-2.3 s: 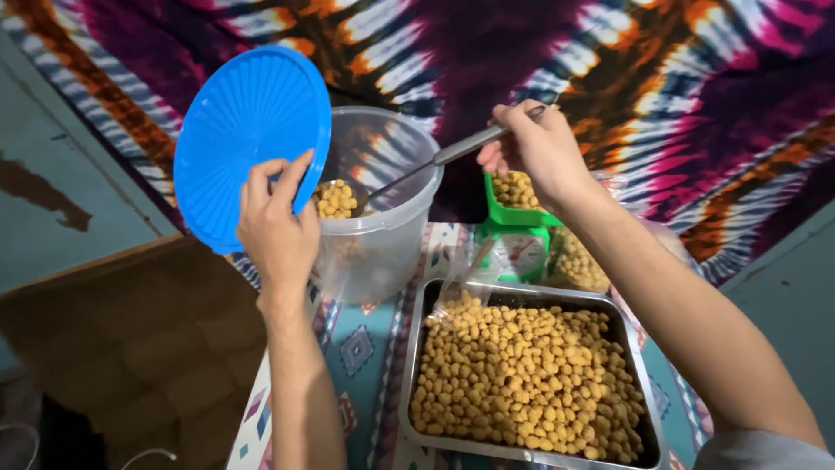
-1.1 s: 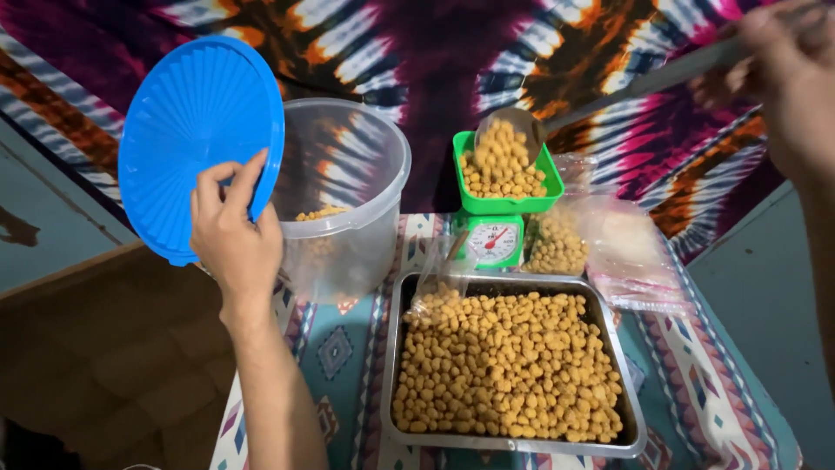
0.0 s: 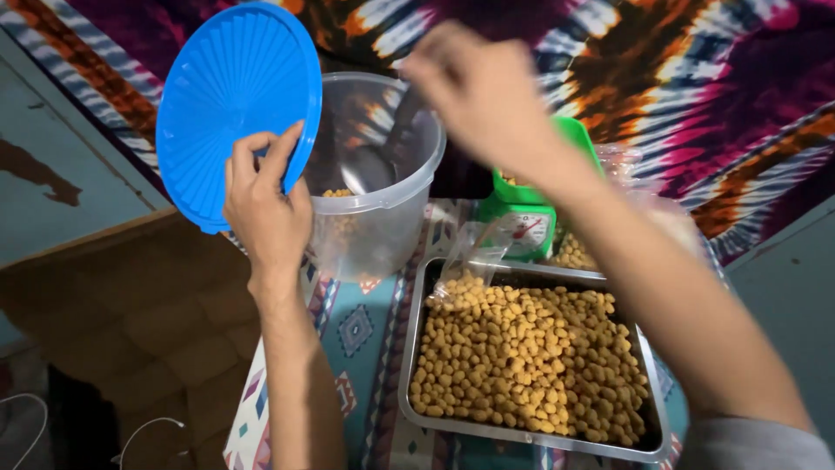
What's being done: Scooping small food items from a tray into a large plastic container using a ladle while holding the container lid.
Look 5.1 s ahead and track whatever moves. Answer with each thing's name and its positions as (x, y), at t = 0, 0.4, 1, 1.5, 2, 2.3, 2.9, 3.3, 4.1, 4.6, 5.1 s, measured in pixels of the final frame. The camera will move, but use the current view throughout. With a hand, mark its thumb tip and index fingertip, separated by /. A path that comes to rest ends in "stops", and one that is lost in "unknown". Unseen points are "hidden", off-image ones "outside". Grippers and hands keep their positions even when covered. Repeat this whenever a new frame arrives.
metal ladle: (401, 120) (328, 142) (360, 147) (369, 148) (375, 166) (371, 163) (436, 119) (540, 82) (695, 83) (675, 116) (494, 99)
right hand: (403, 63)/(412, 70) (326, 144)/(334, 144) (344, 138)/(345, 133) (357, 130)/(362, 121) (376, 129)/(381, 146) (386, 113)/(386, 130) (523, 56)/(517, 74) (685, 9)/(653, 35) (800, 55)/(785, 47) (768, 113)/(756, 100) (578, 61)/(561, 61)

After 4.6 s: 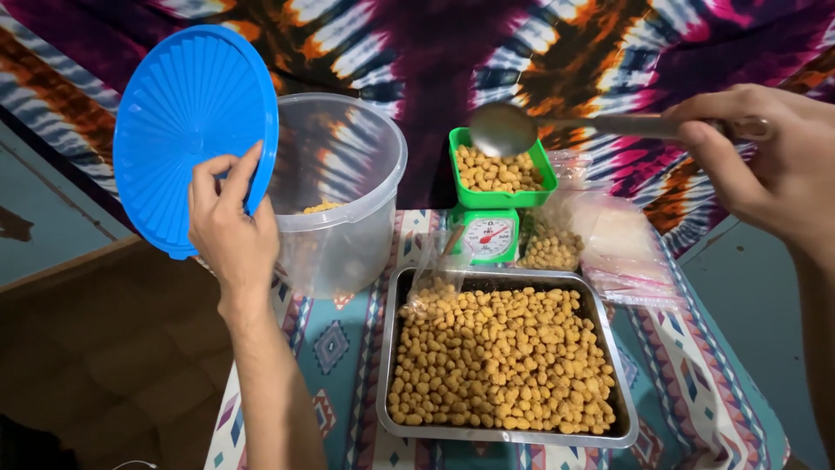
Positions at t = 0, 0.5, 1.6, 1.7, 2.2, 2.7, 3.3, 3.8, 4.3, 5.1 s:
metal ladle: (607, 124) (442, 115) (318, 167) (313, 182) (310, 193) (344, 177) (319, 191) (316, 171) (314, 182) (321, 182)
right hand: (682, 118)/(672, 108) (513, 79)/(499, 79) (308, 162)/(304, 154) (301, 184)/(304, 184) (343, 188)/(328, 189) (362, 164)/(361, 160) (309, 196)/(307, 184) (295, 149)/(300, 142) (295, 162)/(300, 157) (297, 166)/(312, 166)

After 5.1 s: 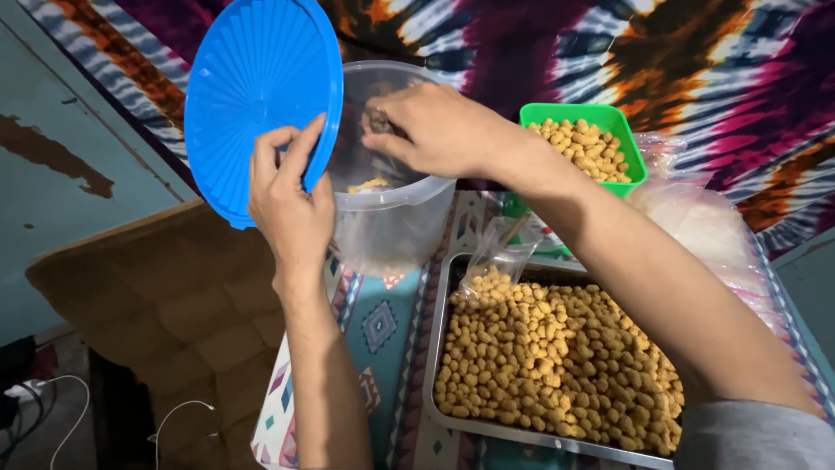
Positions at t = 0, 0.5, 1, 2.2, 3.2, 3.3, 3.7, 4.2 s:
metal ladle: (385, 159) (383, 159) (403, 147) (715, 44) outside outside (437, 113) (377, 145)
right hand: (362, 140)/(376, 141) (362, 121)/(394, 134) (425, 82)/(435, 98) outside outside outside (400, 28)/(449, 38) (361, 116)/(383, 94)

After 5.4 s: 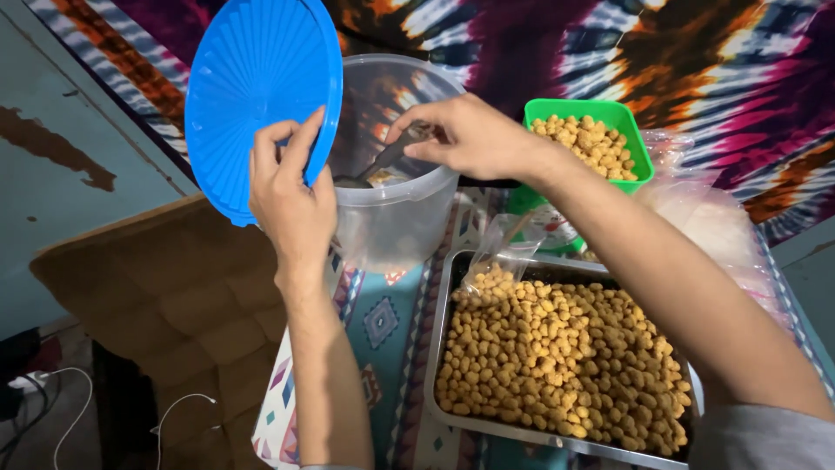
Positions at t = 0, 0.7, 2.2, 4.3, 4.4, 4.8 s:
metal ladle: (382, 159) (411, 162) (432, 137) hidden (463, 62) (391, 160)
right hand: (403, 155)/(386, 143) (429, 147)/(418, 144) (448, 101)/(441, 92) unknown

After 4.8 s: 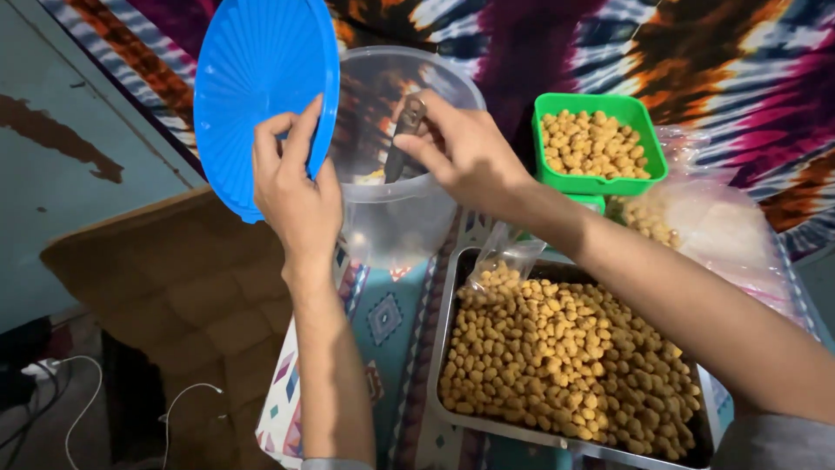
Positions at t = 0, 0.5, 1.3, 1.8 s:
metal ladle: (398, 154) (439, 126) (436, 130) (455, 99)
right hand: (399, 137)/(417, 134) (464, 77)/(467, 68) (445, 93)/(436, 84) (493, 21)/(498, 21)

